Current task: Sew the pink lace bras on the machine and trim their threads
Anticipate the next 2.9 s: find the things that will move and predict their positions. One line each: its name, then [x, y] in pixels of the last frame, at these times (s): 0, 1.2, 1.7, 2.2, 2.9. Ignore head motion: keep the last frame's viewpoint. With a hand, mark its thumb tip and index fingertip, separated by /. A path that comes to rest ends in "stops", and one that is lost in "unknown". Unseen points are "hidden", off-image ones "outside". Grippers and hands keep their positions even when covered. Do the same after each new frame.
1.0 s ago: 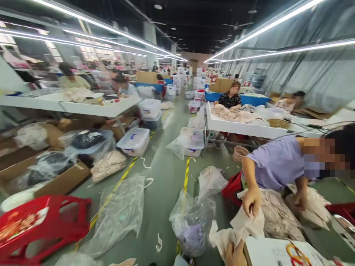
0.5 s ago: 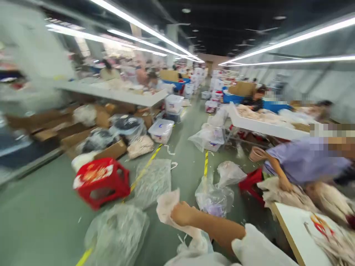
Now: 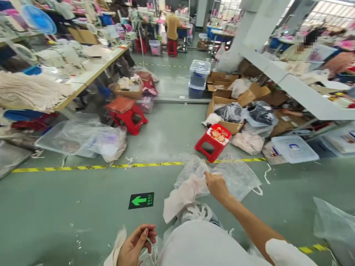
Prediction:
pink lace bra: [183, 197] [146, 64] [157, 55] [152, 41] [140, 33]
pink lace bra: [119, 251] [131, 68] [148, 58] [146, 45] [141, 36]
left hand: [148, 226]/[154, 226] [144, 60]/[149, 66] [160, 55]/[160, 56] [148, 41]/[151, 40] [137, 35]/[138, 34]
right hand: [208, 178]/[203, 176] [160, 59]/[160, 63] [161, 49]/[161, 53] [157, 35]/[157, 41] [144, 30]/[145, 32]

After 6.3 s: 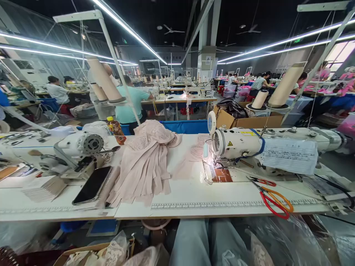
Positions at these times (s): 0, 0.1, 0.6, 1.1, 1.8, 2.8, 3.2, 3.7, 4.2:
pink lace bra: hidden hidden hidden outside [233, 235] [231, 248] [228, 241] [224, 239] [224, 240]
red and orange scissors: [273, 200] [273, 200] [273, 200] [273, 200] [268, 190] [253, 236] [251, 236] [253, 249] [249, 249]

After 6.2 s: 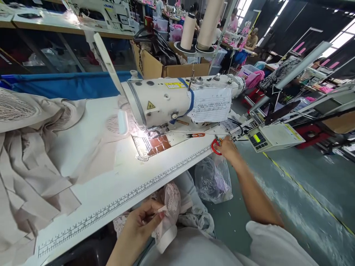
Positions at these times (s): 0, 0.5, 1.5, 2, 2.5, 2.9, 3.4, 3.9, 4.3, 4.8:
pink lace bra: [169, 214] [172, 219] [188, 219] [135, 197] [143, 175] [163, 164] [160, 166] [161, 169] stops
left hand: [167, 208]/[166, 217] [169, 199]/[164, 215] [151, 220]/[156, 231] unknown
right hand: [216, 143]/[221, 137] [171, 201]/[182, 202] [188, 212]/[193, 208] [147, 194]/[162, 198] [156, 176]/[160, 177] [169, 153]/[176, 155] [160, 142]/[160, 147] [156, 142]/[157, 144] [155, 146]/[152, 143] [157, 146]/[152, 141]

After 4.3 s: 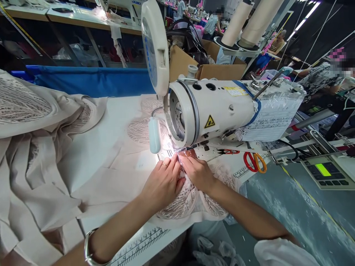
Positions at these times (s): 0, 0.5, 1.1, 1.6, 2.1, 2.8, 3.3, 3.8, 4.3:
pink lace bra: [191, 197] [192, 197] [192, 198] [190, 193] [184, 189] [182, 182] [180, 178] stops
left hand: [182, 176]/[180, 163] [181, 175]/[178, 157] [179, 176]/[181, 163] [171, 173]/[180, 169] [178, 175]/[176, 169] [179, 177]/[182, 170] [177, 172]/[179, 164] stops
right hand: [183, 162]/[177, 157] [184, 162]/[177, 154] [184, 161]/[178, 156] [183, 158]/[177, 160] [186, 165]/[186, 167] [188, 163]/[180, 156] [187, 160]/[178, 156] [188, 159]/[180, 158] [192, 164]/[190, 159]

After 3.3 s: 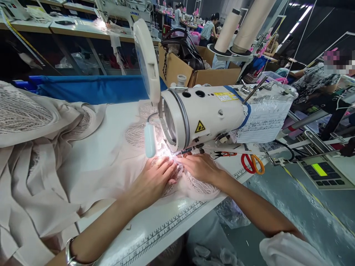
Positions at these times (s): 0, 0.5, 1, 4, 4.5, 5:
pink lace bra: [179, 182] [179, 180] [180, 180] [180, 167] stops
pink lace bra: [135, 135] [135, 135] [135, 135] [135, 135] [106, 131] [72, 127]
small red thread snips: [225, 154] [225, 154] [225, 154] [225, 154] [224, 155] [191, 190]
left hand: [174, 175]/[177, 167] [171, 174]/[175, 165] [172, 174]/[176, 166] [168, 167]/[169, 166] unknown
right hand: [185, 163]/[176, 159] [185, 162]/[177, 161] [190, 167]/[188, 162] unknown

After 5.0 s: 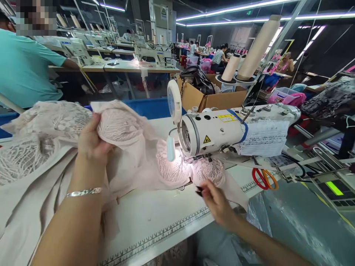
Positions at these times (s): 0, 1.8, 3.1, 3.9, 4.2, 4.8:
pink lace bra: [122, 137] [159, 245] outside outside outside outside
small red thread snips: [201, 192] [205, 242] [224, 241] outside outside [249, 263]
left hand: [99, 106]/[114, 114] outside [169, 262]/outside outside outside outside
right hand: [202, 188]/[200, 193] [200, 244]/[196, 252] [216, 255]/[226, 259] outside outside outside

